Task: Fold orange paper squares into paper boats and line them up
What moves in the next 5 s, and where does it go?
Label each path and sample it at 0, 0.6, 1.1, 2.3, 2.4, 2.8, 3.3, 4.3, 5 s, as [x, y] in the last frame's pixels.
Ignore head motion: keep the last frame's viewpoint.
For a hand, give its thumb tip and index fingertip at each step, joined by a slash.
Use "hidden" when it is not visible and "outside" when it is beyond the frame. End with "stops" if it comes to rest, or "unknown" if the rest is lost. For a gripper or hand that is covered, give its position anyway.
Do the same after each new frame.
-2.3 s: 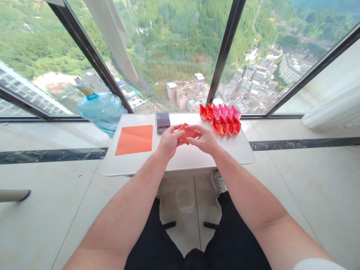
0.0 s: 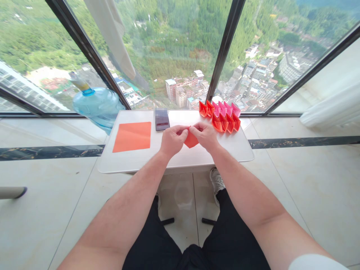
left hand: [187, 131]/[190, 128] [188, 130]/[190, 130] [188, 130]/[188, 130] [189, 132]/[188, 130] [189, 132]/[188, 130] [189, 130]/[188, 130] [189, 130]/[187, 131] [185, 131]/[185, 132] [181, 130]/[181, 132]

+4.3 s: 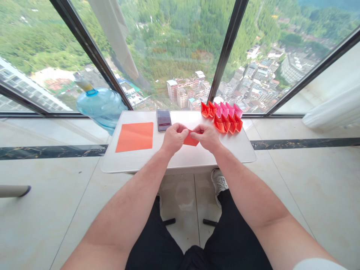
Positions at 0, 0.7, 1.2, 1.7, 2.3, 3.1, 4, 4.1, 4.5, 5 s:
folded orange paper: [191, 138] [190, 135] [190, 133] [188, 133] [187, 125] [188, 126] [187, 128] [186, 129] [188, 139] [191, 126]
left hand: [187, 131]/[187, 132] [183, 131]/[183, 132] [182, 130]/[181, 132] [181, 131]/[181, 132] [180, 128]/[179, 128] [183, 128]/[181, 129] [179, 128]/[177, 128] [180, 129]/[178, 129] [182, 135]/[179, 134] [186, 134]/[181, 125]
right hand: [190, 134]/[193, 135] [194, 129]/[196, 131] [194, 131]/[196, 129] [192, 131]/[196, 134] [185, 133]/[191, 135] [192, 126]/[194, 129] [193, 129]/[195, 131] [192, 130]/[194, 131] [190, 135]/[190, 128] [196, 128]/[199, 122]

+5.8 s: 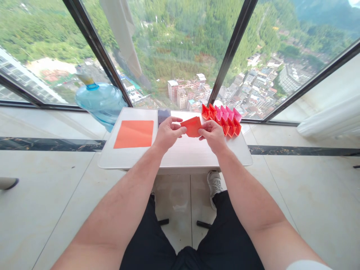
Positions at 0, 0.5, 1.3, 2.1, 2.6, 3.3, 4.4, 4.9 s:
right hand: [198, 130]/[202, 128] [199, 130]/[202, 128] [197, 131]/[194, 129] [199, 134]/[196, 131] [199, 134]/[195, 131] [201, 122]/[200, 127] [196, 128]/[198, 130] [193, 131]/[194, 131]

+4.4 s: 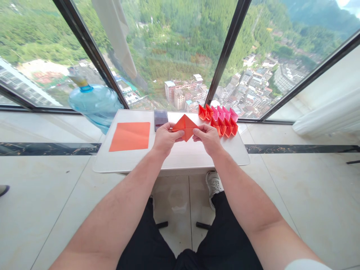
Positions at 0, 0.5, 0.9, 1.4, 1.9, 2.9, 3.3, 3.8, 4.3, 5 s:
folded orange paper: [185, 127] [187, 129] [188, 130] [188, 130] [187, 132] [186, 129] [188, 133] [189, 134] [189, 133] [188, 137]
left hand: [188, 132]/[180, 129] [185, 129]/[181, 129] [184, 128]/[182, 130] [183, 127]/[180, 131] [188, 132]/[183, 134] [180, 130]/[177, 122] [187, 135]/[183, 135] [187, 133]/[187, 133] [185, 134]/[186, 131] [181, 134]/[181, 132]
right hand: [193, 130]/[194, 132] [189, 133]/[190, 132] [190, 134]/[191, 136] [190, 134]/[191, 136] [188, 136]/[191, 140] [191, 130]/[190, 132] [188, 135]/[189, 137] [193, 134]/[190, 136] [195, 133]/[190, 135] [197, 137]/[193, 135]

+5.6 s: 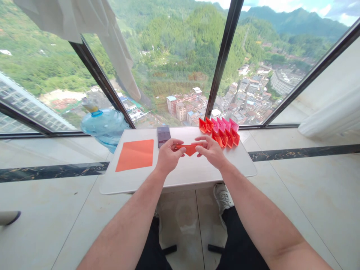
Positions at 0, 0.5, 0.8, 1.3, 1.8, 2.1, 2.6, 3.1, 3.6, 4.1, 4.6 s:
left hand: [188, 148]/[183, 144] [189, 147]/[187, 145] [188, 146]/[186, 146] [189, 146]/[186, 147] [186, 146]/[182, 147] [190, 150]/[187, 148] [189, 151]/[188, 150] [196, 157]/[196, 149] [196, 151]/[191, 145] [191, 152]/[190, 145] [189, 151]/[188, 149]
right hand: [195, 149]/[193, 143] [193, 148]/[193, 148] [193, 148]/[193, 149] [192, 148]/[193, 150] [194, 146]/[195, 146] [194, 148]/[194, 146] [195, 147]/[195, 147] [194, 147]/[193, 141] [191, 148]/[193, 147] [192, 148]/[192, 148] [193, 150]/[194, 154]

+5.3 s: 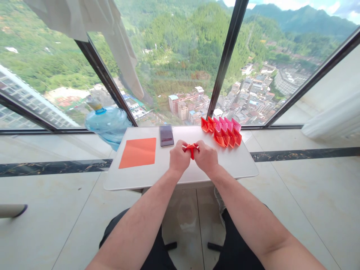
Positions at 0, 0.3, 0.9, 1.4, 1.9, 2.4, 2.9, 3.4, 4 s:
folded orange paper: [191, 150] [192, 148] [186, 145] [188, 149] [187, 150] [189, 151] [190, 145] stops
left hand: [190, 149]/[189, 148] [191, 149]/[190, 142] [187, 145]/[186, 141] [184, 143]/[190, 139] [184, 141]/[191, 142] [188, 144]/[193, 144] [196, 150]/[194, 138] [192, 148]/[190, 141] [198, 152]/[194, 152]
right hand: [196, 148]/[196, 148] [197, 146]/[196, 144] [195, 144]/[195, 138] [194, 145]/[193, 146] [195, 148]/[195, 148] [194, 148]/[197, 151] [191, 146]/[195, 144] [194, 147]/[194, 145] [193, 148]/[193, 148]

